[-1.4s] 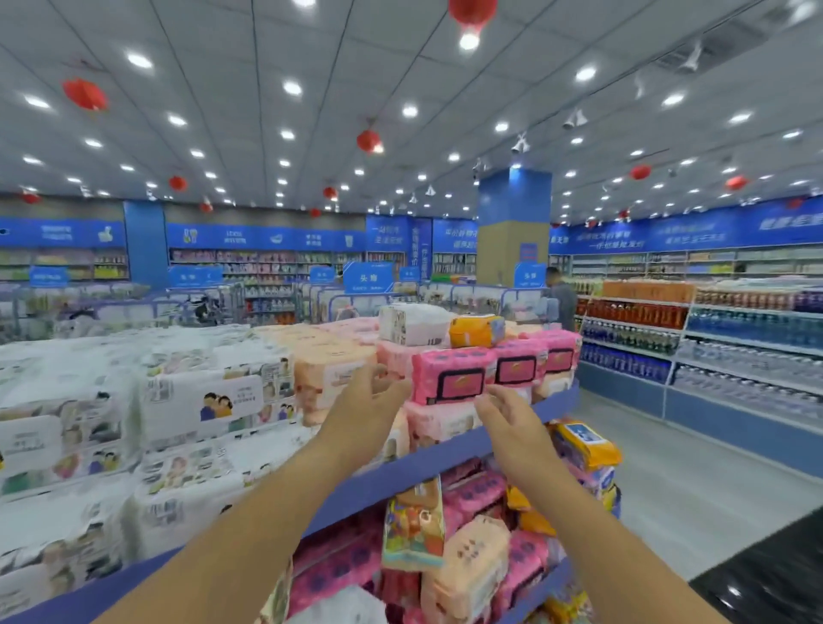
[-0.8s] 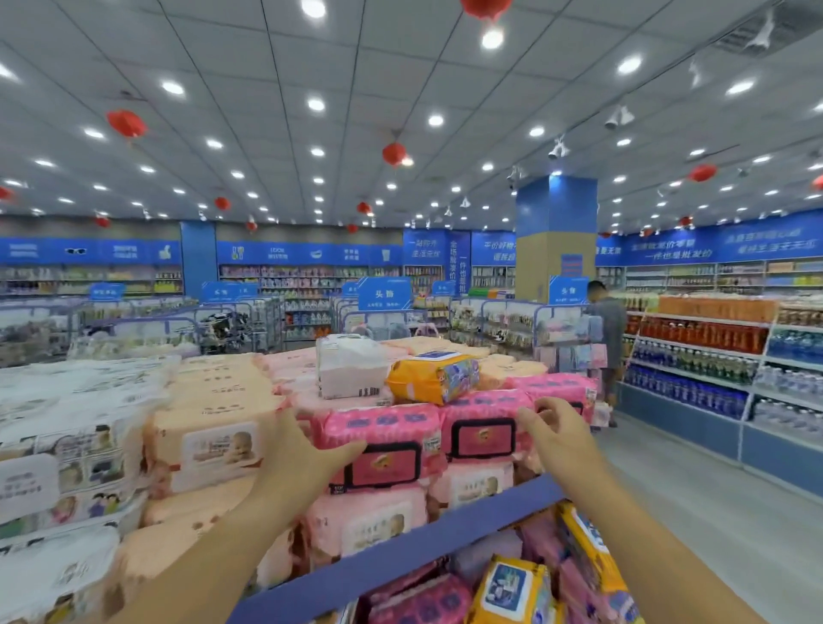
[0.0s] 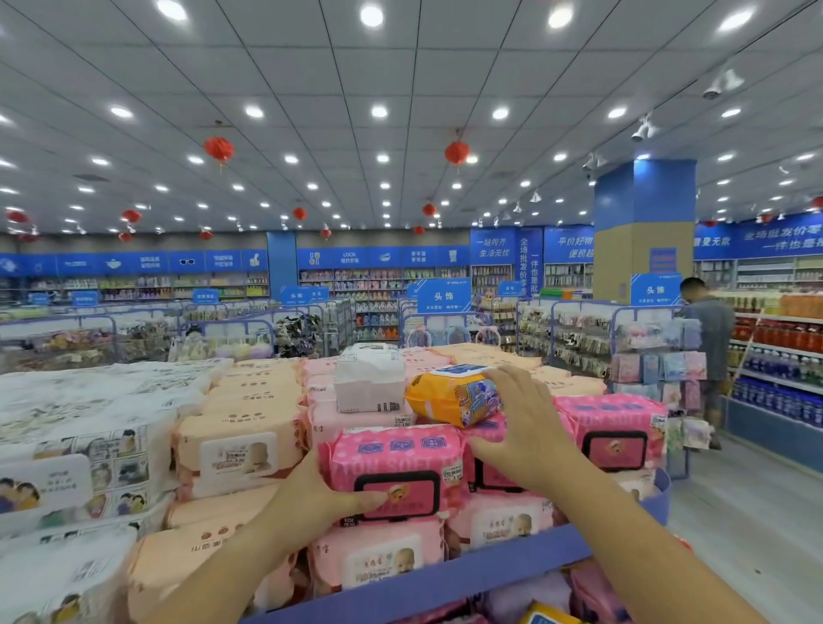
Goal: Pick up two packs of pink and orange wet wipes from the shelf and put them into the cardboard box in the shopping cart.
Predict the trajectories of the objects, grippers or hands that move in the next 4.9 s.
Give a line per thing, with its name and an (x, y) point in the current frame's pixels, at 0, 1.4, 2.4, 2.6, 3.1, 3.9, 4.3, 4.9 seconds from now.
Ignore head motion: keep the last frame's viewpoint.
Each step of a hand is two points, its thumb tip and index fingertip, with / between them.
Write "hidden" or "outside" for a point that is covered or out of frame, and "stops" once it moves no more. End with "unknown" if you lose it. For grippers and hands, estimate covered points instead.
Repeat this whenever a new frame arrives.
pink wet wipes pack with black-rimmed lid: (395, 473) (314, 484) hidden hidden hidden hidden hidden hidden
orange wet wipes pack with blue label: (455, 394) (465, 367) hidden hidden hidden hidden hidden hidden
left hand: (389, 507)/(374, 453) (324, 496)/(295, 463) unknown
right hand: (469, 436)/(482, 371) (464, 383)/(501, 341) unknown

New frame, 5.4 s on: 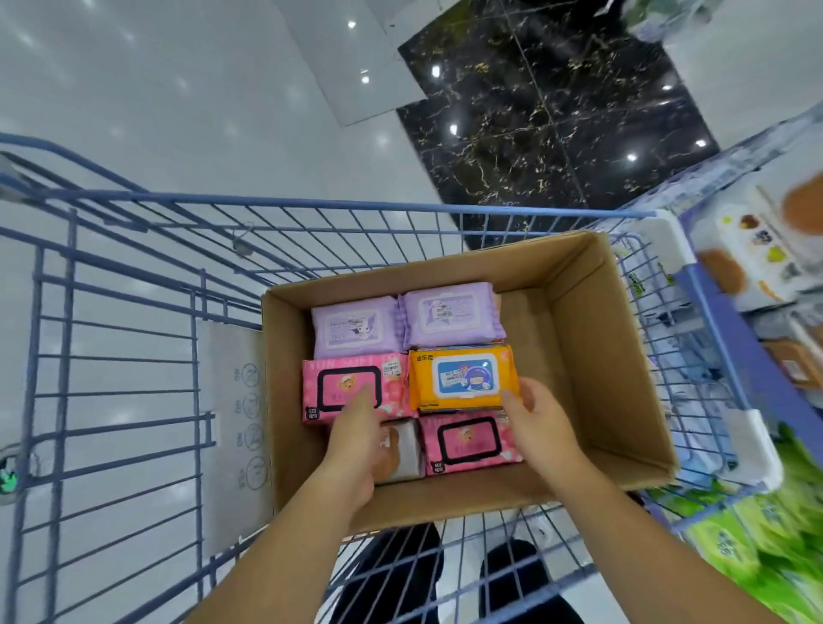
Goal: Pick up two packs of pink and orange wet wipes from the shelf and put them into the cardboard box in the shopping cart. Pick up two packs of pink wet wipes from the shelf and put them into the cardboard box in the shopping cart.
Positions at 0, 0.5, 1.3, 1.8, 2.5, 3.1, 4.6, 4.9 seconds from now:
left hand: (371, 386)/(392, 404) (577, 387)/(576, 400) unknown
right hand: (504, 388)/(502, 381) (716, 446)/(685, 432) unknown

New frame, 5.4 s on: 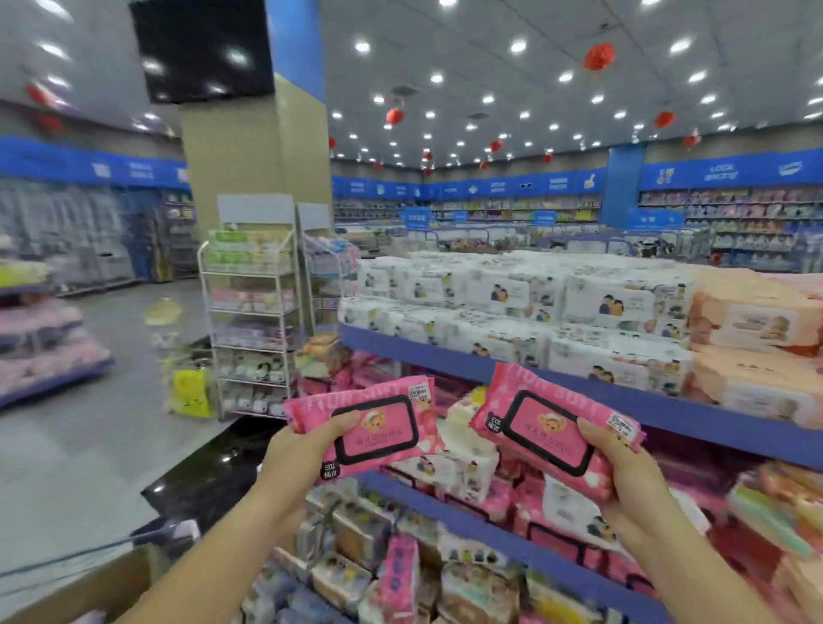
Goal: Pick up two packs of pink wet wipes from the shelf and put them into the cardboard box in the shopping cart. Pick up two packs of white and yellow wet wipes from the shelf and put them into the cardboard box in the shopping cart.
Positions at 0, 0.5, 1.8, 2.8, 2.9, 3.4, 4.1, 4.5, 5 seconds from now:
pink wet wipes pack with black-rimmed lid: (366, 426) outside outside outside outside outside stops
pink wet wipes pack with black-rimmed lid: (556, 428) (235, 443) outside outside outside outside stops
left hand: (354, 417)/(353, 422) outside outside outside outside outside (128, 505)/(144, 506) (247, 433)/(263, 427) (363, 382)/(369, 378)
right hand: (576, 429)/(569, 422) (229, 439)/(241, 438) outside outside outside outside (190, 505)/(215, 510) (321, 462)/(342, 459) (436, 428)/(460, 432)

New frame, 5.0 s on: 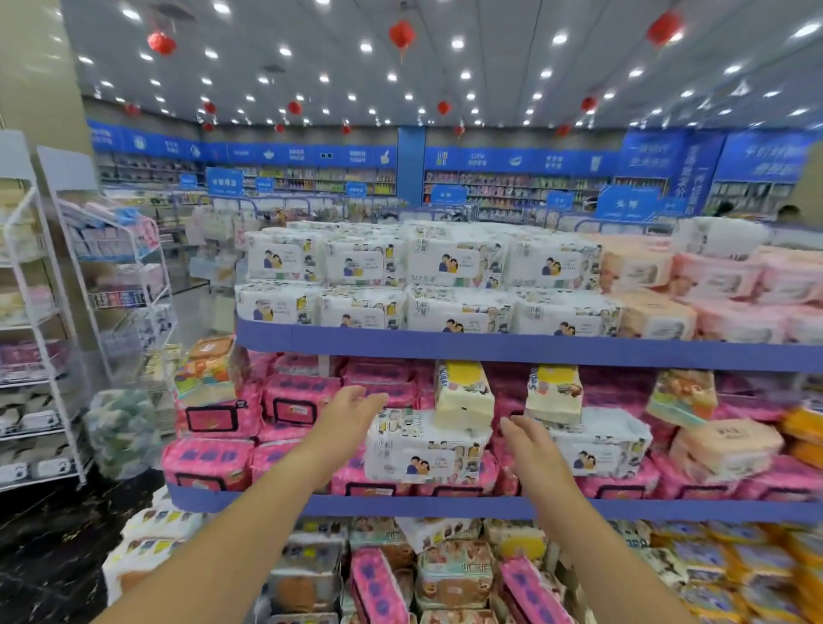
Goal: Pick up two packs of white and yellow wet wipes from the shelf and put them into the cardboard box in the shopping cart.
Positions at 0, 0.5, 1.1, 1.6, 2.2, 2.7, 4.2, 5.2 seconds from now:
white wet wipes pack with family picture: (426, 446) (425, 442) (425, 449) (396, 485) outside outside outside outside
yellow Baby Wipes pack: (463, 394) (463, 394) (467, 396) (473, 417) (326, 561) outside outside hidden
left hand: (385, 390)/(368, 382) (401, 446)/(385, 415) (401, 463)/(392, 423) (380, 491)/(369, 473) outside outside outside outside
right hand: (503, 418)/(507, 414) (469, 376)/(503, 404) (480, 390)/(486, 392) (497, 423)/(500, 422) (360, 562)/(364, 551) outside outside outside

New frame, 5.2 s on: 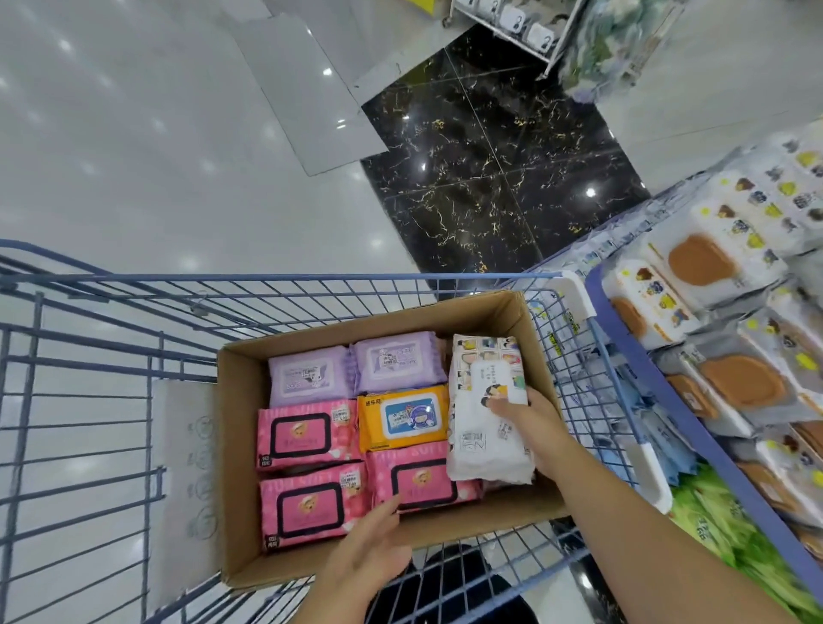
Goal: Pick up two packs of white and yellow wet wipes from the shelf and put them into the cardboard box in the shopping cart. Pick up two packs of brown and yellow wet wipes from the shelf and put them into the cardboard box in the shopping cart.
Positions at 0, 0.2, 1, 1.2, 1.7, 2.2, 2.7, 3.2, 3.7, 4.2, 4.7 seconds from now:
white wet wipes pack with family picture: (489, 408) (490, 409) (498, 419) (496, 417) (498, 447) stops
left hand: (414, 561)/(406, 490) (433, 572)/(422, 497) (441, 488)/(426, 457) (425, 465)/(413, 440) (572, 424)/(546, 394) outside unknown
right hand: (486, 407)/(488, 391) (495, 406)/(494, 392) (469, 453)/(514, 406) (477, 437)/(513, 404) (652, 442)/(643, 418) unknown

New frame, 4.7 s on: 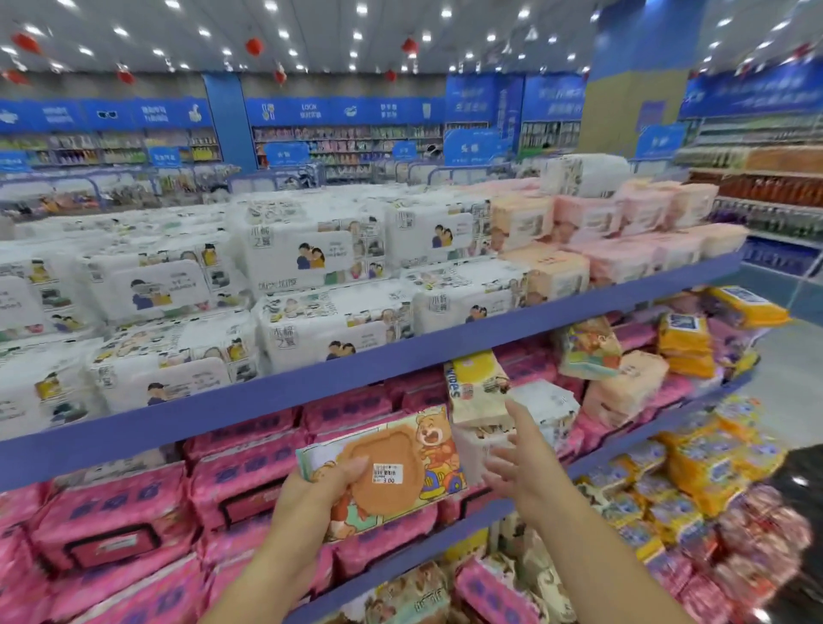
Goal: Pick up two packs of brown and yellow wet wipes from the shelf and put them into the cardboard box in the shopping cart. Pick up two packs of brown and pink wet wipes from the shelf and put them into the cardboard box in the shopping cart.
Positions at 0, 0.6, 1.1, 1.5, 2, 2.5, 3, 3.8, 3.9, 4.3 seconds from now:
cartoon bear wipes pack with brown lid: (382, 472) (341, 511) outside outside hidden hidden hidden hidden hidden hidden
yellow Baby Wipes pack: (476, 387) (474, 387) (420, 535) outside hidden hidden hidden hidden hidden hidden
left hand: (375, 468)/(367, 462) (331, 513)/(326, 505) outside unknown
right hand: (498, 401)/(493, 427) (473, 366)/(472, 385) (440, 547)/(429, 560) outside unknown

